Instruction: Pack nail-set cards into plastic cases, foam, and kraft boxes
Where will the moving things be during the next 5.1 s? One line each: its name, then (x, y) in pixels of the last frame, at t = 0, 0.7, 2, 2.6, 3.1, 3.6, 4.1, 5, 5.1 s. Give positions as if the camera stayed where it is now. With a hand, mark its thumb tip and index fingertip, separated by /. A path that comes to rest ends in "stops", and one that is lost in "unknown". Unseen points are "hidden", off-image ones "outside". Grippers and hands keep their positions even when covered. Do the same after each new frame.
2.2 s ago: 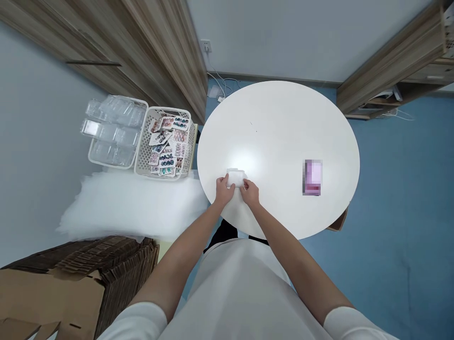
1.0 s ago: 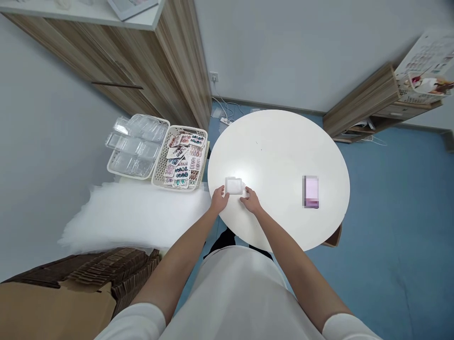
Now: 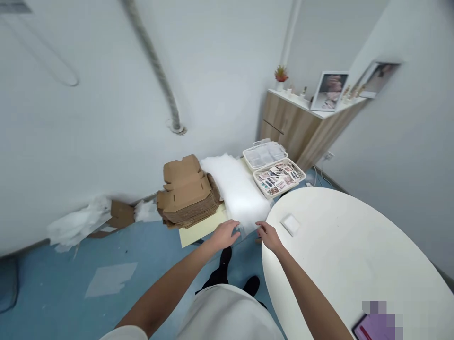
kraft cardboard mailer box: (186, 186) (187, 193) (210, 188) (317, 276) (318, 280) (315, 278) (313, 276) stops
left hand: (242, 233)/(244, 226) (162, 201)/(163, 196) (183, 182)/(187, 174) (293, 255)/(302, 249) (303, 263)/(306, 259) (298, 258)/(291, 243) (289, 265)/(282, 255) (288, 258)/(280, 249) (288, 258)/(281, 250)
right hand: (261, 230)/(256, 226) (206, 186)/(205, 184) (228, 196)/(233, 190) (362, 329)/(366, 323) (344, 329)/(350, 323) (334, 318)/(346, 319) (340, 301)/(336, 287) (315, 290)/(330, 284) (311, 289)/(329, 283)

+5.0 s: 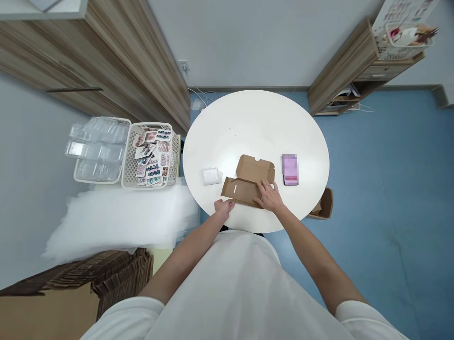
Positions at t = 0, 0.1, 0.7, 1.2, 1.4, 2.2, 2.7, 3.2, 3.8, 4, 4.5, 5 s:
left hand: (230, 200)/(223, 199) (230, 200)/(224, 199) (234, 204)/(233, 199) (225, 195)/(226, 187) (230, 196)/(233, 188) (232, 194)/(232, 188) (231, 196)/(231, 194) (231, 196)/(230, 194) (243, 208)/(246, 182) stops
right hand: (255, 199)/(258, 182) (253, 202)/(258, 183) (254, 207)/(258, 183) (254, 207)/(258, 183) (253, 208)/(257, 183) (252, 210)/(254, 184) (253, 209)/(252, 184) (253, 208)/(251, 184) (254, 208)/(253, 184) (265, 197)/(278, 182) (273, 194)/(272, 188) (266, 197)/(264, 187)

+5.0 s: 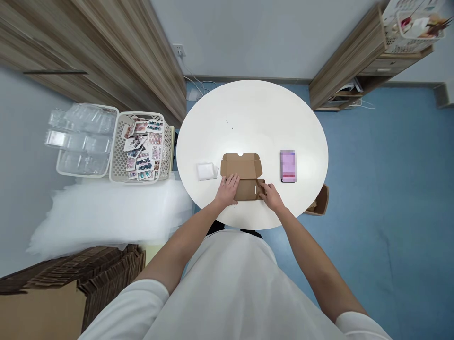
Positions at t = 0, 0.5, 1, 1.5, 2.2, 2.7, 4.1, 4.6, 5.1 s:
white foam-wrapped case: (206, 171) (206, 171) (206, 171) (206, 171) (206, 171) (206, 171) (218, 175) (255, 187) (252, 187)
right hand: (262, 194)/(260, 184) (256, 191)/(257, 184) (255, 192)/(258, 194) (256, 191)/(256, 194) (256, 199)/(255, 190) (259, 201)/(266, 188) (228, 180)/(227, 174) (261, 191)/(262, 188) (254, 194)/(254, 189)

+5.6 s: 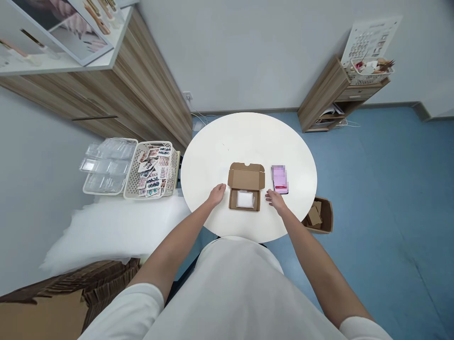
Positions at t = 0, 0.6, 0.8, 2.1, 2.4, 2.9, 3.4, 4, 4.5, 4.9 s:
kraft cardboard mailer box: (245, 191) (245, 192) (245, 192) (243, 203) (243, 201) (245, 201) (243, 203) (242, 202) (245, 198) (245, 197)
left hand: (225, 186)/(225, 186) (228, 181)/(232, 183) (231, 183)/(234, 183) (227, 201)/(233, 191) (228, 204)/(233, 191) (231, 196)/(232, 194) (231, 204)/(229, 196) (228, 207)/(231, 199) (228, 189)/(230, 200) (234, 204)/(233, 194)
right hand: (268, 191)/(266, 193) (263, 184)/(261, 182) (261, 187)/(259, 183) (262, 206)/(258, 197) (264, 206)/(258, 197) (259, 202)/(258, 203) (256, 207)/(259, 202) (254, 214)/(257, 202) (261, 193)/(257, 201) (259, 204)/(258, 195)

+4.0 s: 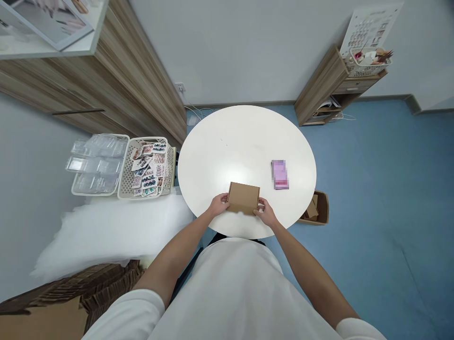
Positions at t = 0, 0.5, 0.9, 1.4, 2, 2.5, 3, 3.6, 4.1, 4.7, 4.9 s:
left hand: (230, 204)/(232, 195) (229, 185)/(231, 197) (235, 201)/(234, 190) (233, 198)/(233, 187) (232, 198)/(233, 190) stops
right hand: (256, 210)/(258, 198) (263, 189)/(259, 197) (261, 200)/(259, 191) stops

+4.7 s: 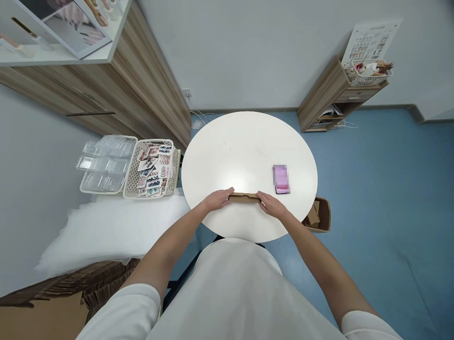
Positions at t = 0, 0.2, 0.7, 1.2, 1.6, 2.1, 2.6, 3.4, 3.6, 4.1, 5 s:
kraft cardboard mailer box: (245, 198) (244, 198) (244, 198) (244, 197) (244, 198) (242, 202) (249, 205) (347, 226) (367, 227) (371, 220) hidden
left hand: (231, 203)/(235, 191) (231, 203)/(235, 192) (230, 208)/(235, 193) (231, 198)/(228, 189) (232, 198)/(230, 194) (227, 193)/(228, 200) (235, 212)/(234, 202) (334, 224)/(325, 210) (358, 225)/(349, 213) (356, 223)/(347, 208) (189, 231)/(185, 225)
right hand: (261, 204)/(255, 195) (261, 204)/(255, 195) (261, 203)/(254, 194) (260, 198)/(259, 191) (258, 198)/(259, 195) (258, 197)/(258, 200) (265, 215)/(267, 208) (353, 242)/(354, 235) (365, 242)/(370, 237) (371, 244)/(375, 239) (221, 214)/(219, 207)

